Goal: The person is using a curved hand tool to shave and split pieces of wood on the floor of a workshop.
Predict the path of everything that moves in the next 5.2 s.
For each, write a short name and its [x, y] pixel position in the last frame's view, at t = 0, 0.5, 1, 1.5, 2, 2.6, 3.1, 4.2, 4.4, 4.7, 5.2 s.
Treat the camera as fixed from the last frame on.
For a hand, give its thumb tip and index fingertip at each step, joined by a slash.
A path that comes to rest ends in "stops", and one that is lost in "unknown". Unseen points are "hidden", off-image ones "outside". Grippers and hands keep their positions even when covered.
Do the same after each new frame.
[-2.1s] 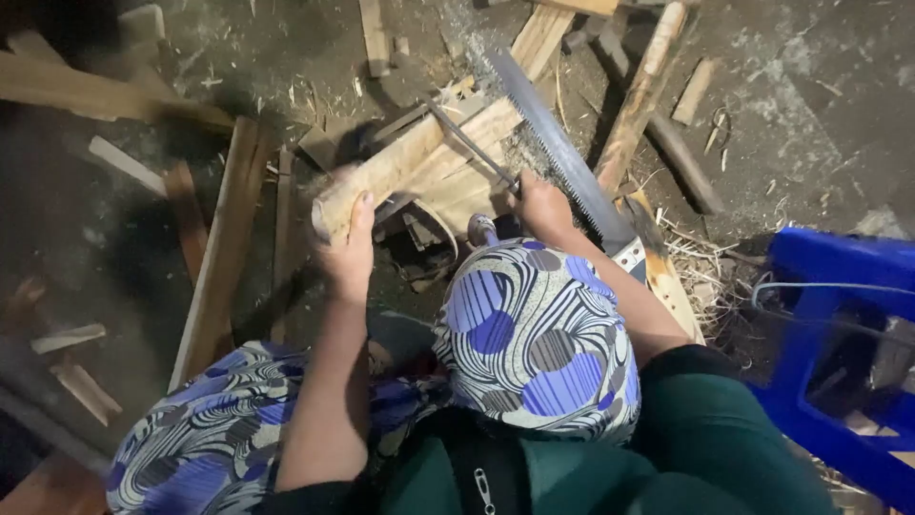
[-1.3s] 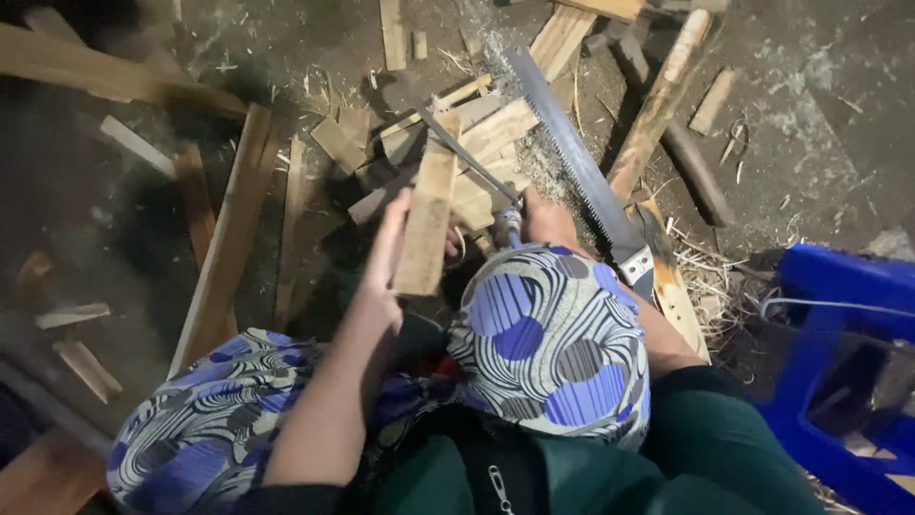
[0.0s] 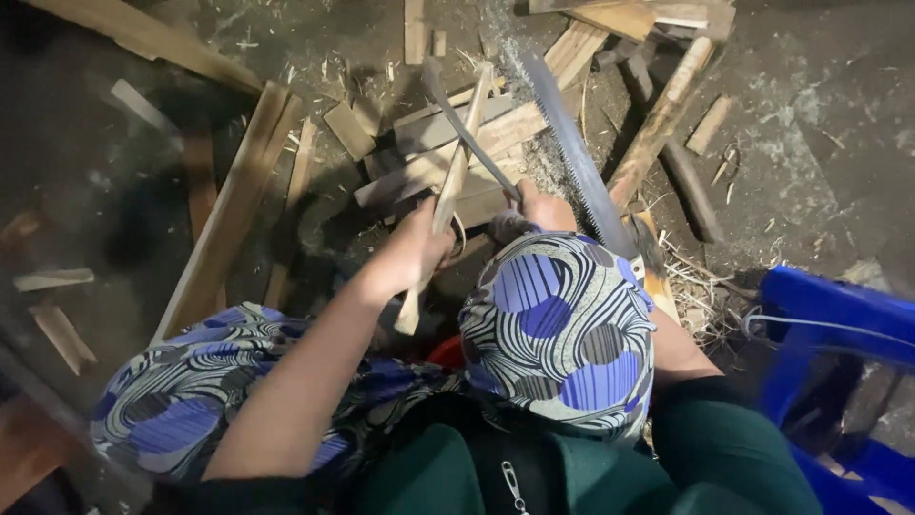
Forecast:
pale wooden slat with orange stain: [448, 197] [444, 261] [423, 169] [450, 207] [445, 224] [442, 217] [448, 215] [461, 199] [467, 203] [464, 222] [468, 230]
curved sickle knife: [483, 157] [497, 145] [514, 130] [536, 115] [534, 128] [573, 131] [527, 130] [646, 103] [625, 120] [577, 124] [597, 131]
left hand: [445, 247]/[450, 216] [427, 323]/[444, 262] [438, 210]/[417, 163] [448, 253]/[432, 190] [443, 262]/[427, 199] [422, 278]/[415, 209] [419, 281]/[420, 202] [423, 274]/[433, 218] [419, 275]/[436, 225] [418, 284]/[436, 231] [416, 286]/[445, 248]
right hand: [509, 211]/[522, 199] [545, 177]/[548, 170] [548, 184]/[548, 160] [565, 168]/[569, 162] [560, 168]/[558, 166] [587, 155]/[603, 99] [553, 182]/[550, 142] [654, 137]/[652, 98] [645, 154]/[615, 122] [603, 169]/[587, 124] [621, 166]/[581, 144]

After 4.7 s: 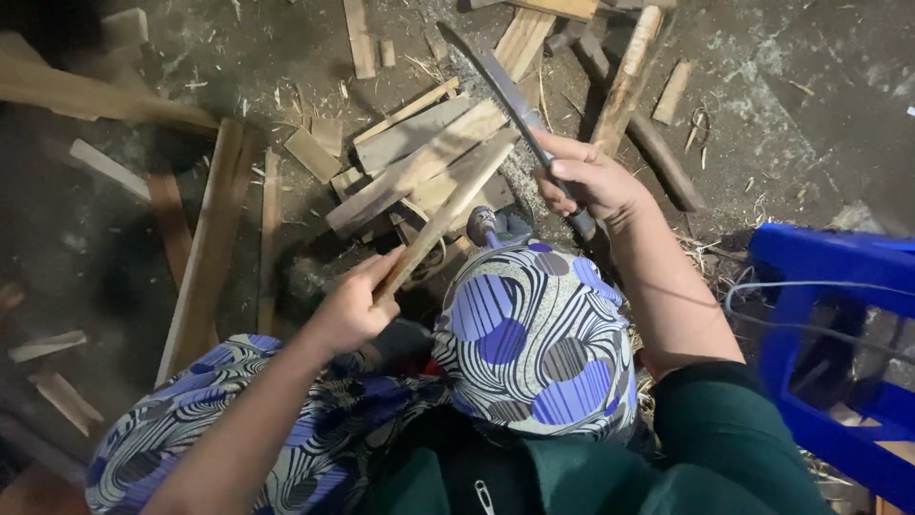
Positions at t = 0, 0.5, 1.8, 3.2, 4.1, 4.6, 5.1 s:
pale wooden slat with orange stain: [427, 239] [432, 247] [431, 204] [416, 275] [390, 298] [415, 276] [394, 289]
curved sickle knife: [522, 126] [542, 130] [454, 197] [455, 195] [465, 187] stops
left hand: [390, 309]/[402, 252] [388, 312]/[413, 268] [427, 259]/[434, 236] [395, 335]/[414, 294] [387, 349]/[366, 296] [411, 355]/[387, 272] [399, 351]/[375, 272]
right hand: [555, 166]/[532, 124] [571, 161]/[529, 144] [504, 238]/[509, 244] [508, 252]/[520, 250] [517, 241]/[523, 243] [511, 246]/[521, 250] [516, 240]/[516, 248]

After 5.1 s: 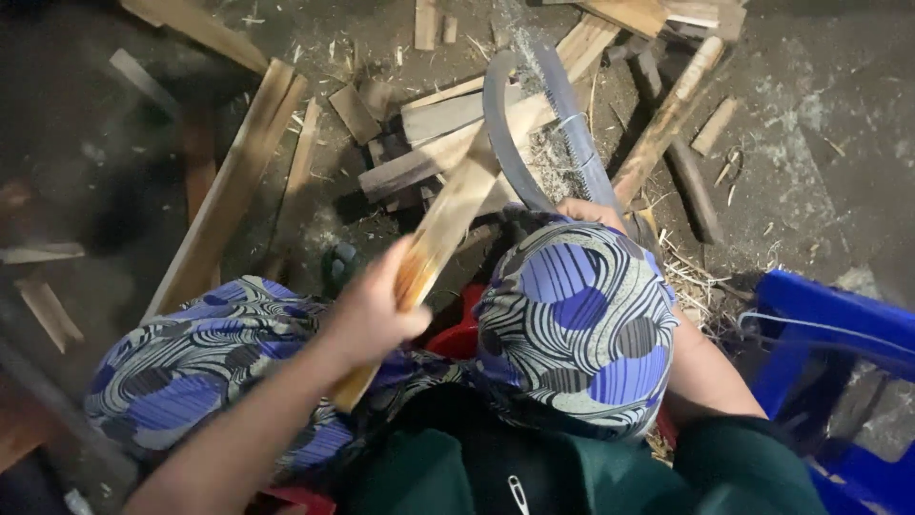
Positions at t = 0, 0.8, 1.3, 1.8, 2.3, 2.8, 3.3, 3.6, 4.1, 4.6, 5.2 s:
pale wooden slat with orange stain: [427, 257] [466, 217] [412, 347] [429, 307] [454, 240] [444, 299] [418, 285] [426, 267] [447, 212] [455, 170] [493, 178]
curved sickle knife: [512, 166] [507, 179] [512, 174] [509, 170] [513, 168] [504, 178] [520, 138] [553, 106] [558, 111] [517, 127] [555, 102]
left hand: [424, 320]/[410, 238] [463, 283]/[440, 213] [407, 409]/[398, 325] [415, 378]/[414, 291] [445, 313]/[439, 242] [437, 376]/[429, 290] [402, 357]/[389, 276] [398, 339]/[388, 254] [409, 272]/[420, 195] [449, 233]/[453, 180] [460, 244]/[485, 213]
right hand: [553, 230]/[551, 238] [546, 234]/[558, 247] [551, 234]/[556, 236] [548, 224]/[557, 238] [559, 233]/[561, 235] [553, 242]/[558, 243] [542, 195]/[515, 146] [573, 145]/[562, 102] [585, 154]/[553, 138] [535, 180]/[530, 208] [577, 140]/[567, 184]

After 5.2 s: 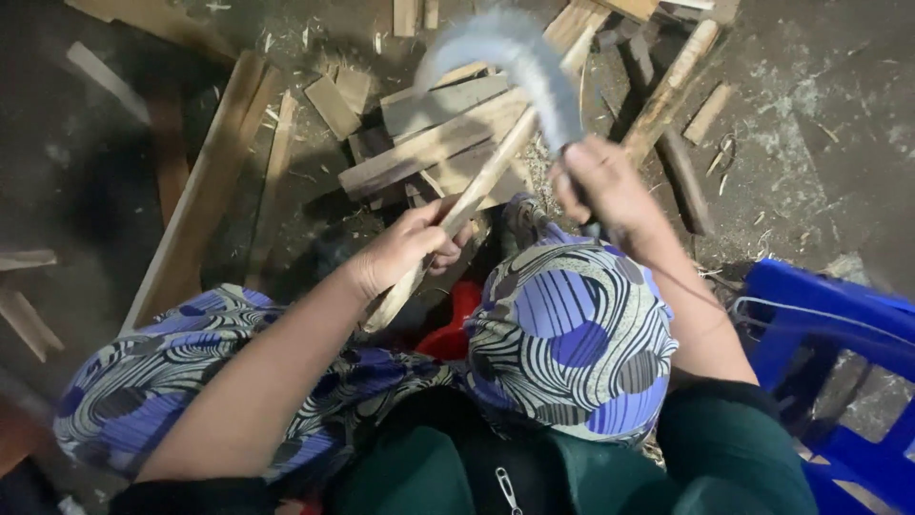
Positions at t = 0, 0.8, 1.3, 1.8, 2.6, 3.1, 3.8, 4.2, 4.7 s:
pale wooden slat with orange stain: [486, 179] [460, 221] [469, 210] [407, 205] [412, 73] [477, 89] [463, 129] [441, 182] [472, 118]
curved sickle knife: [552, 100] [576, 86] [533, 115] [604, 85] [553, 112] [472, 157] [463, 161] [570, 116] [469, 165]
left hand: [451, 248]/[477, 214] [441, 271]/[473, 222] [440, 275]/[461, 249] [386, 164]/[473, 191] [413, 85]/[409, 68] [451, 78]/[459, 54] [444, 167]/[448, 150] [430, 206]/[433, 189] [451, 136]/[460, 128]
right hand: [574, 141]/[561, 186] [593, 136]/[574, 159] [558, 163]/[546, 191] [584, 144]/[580, 138] [599, 135]/[549, 125] [510, 209]/[503, 123] [503, 220]/[493, 168] [570, 192]/[572, 109] [503, 213]/[509, 223]

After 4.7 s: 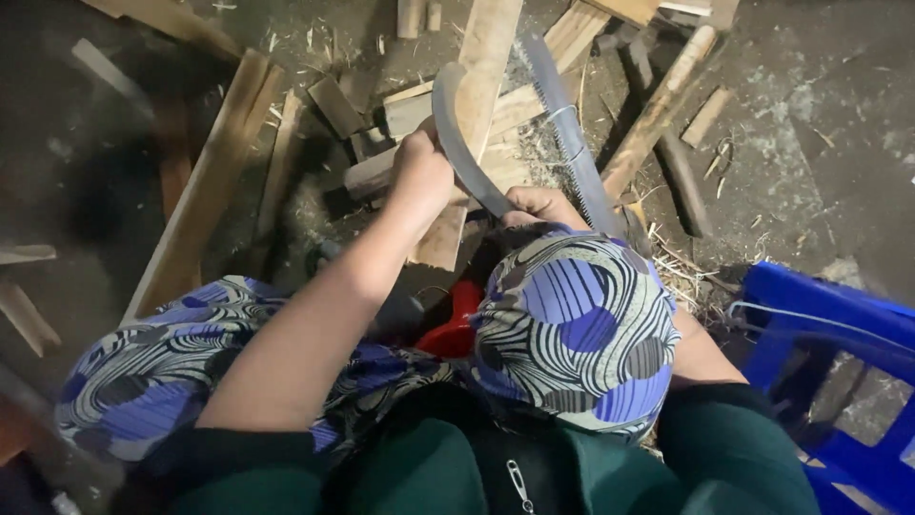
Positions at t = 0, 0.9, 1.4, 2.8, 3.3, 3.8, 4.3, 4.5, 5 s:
pale wooden slat with orange stain: [469, 122] [451, 194] [428, 273] [414, 240] [427, 243] [409, 211] [419, 226] [434, 209] [460, 211]
curved sickle knife: [466, 169] [452, 182] [444, 186] [488, 131] [491, 149] [490, 151] [493, 153] [499, 140] [543, 100]
left hand: [449, 140]/[457, 132] [428, 241]/[429, 212] [404, 320]/[404, 287] [393, 256]/[392, 235] [404, 264]/[409, 243] [385, 271]/[363, 198] [430, 287]/[394, 230] [435, 263]/[406, 215] [466, 260]/[436, 218]
right hand: [500, 217]/[506, 226] [495, 238]/[508, 245] [490, 245]/[510, 245] [502, 183]/[515, 166] [506, 204]/[516, 162] [505, 195]/[521, 129] [519, 206]/[551, 130] [524, 201]/[535, 149] [569, 152]/[573, 129]

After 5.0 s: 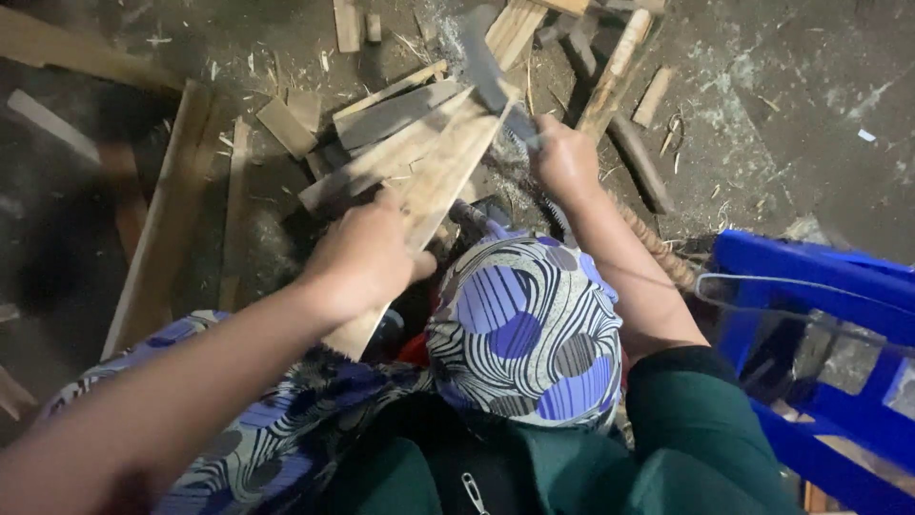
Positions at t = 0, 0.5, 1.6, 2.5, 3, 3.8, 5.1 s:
pale wooden slat with orange stain: [419, 217] [415, 220] [436, 171] [436, 201] [420, 213] [418, 238] [446, 144]
curved sickle knife: [499, 100] [441, 160] [444, 156] [501, 102] [419, 162] [502, 84] [473, 132]
left hand: [429, 263]/[399, 227] [424, 267]/[391, 234] [444, 220]/[447, 203] [429, 258]/[438, 221] [412, 258]/[422, 221] [406, 284]/[425, 238] [459, 207]/[439, 158]
right hand: [532, 147]/[532, 124] [488, 205]/[497, 175] [501, 201]/[493, 181] [520, 149]/[534, 134] [484, 186]/[489, 187] [536, 127]/[539, 118] [497, 186]/[498, 152]

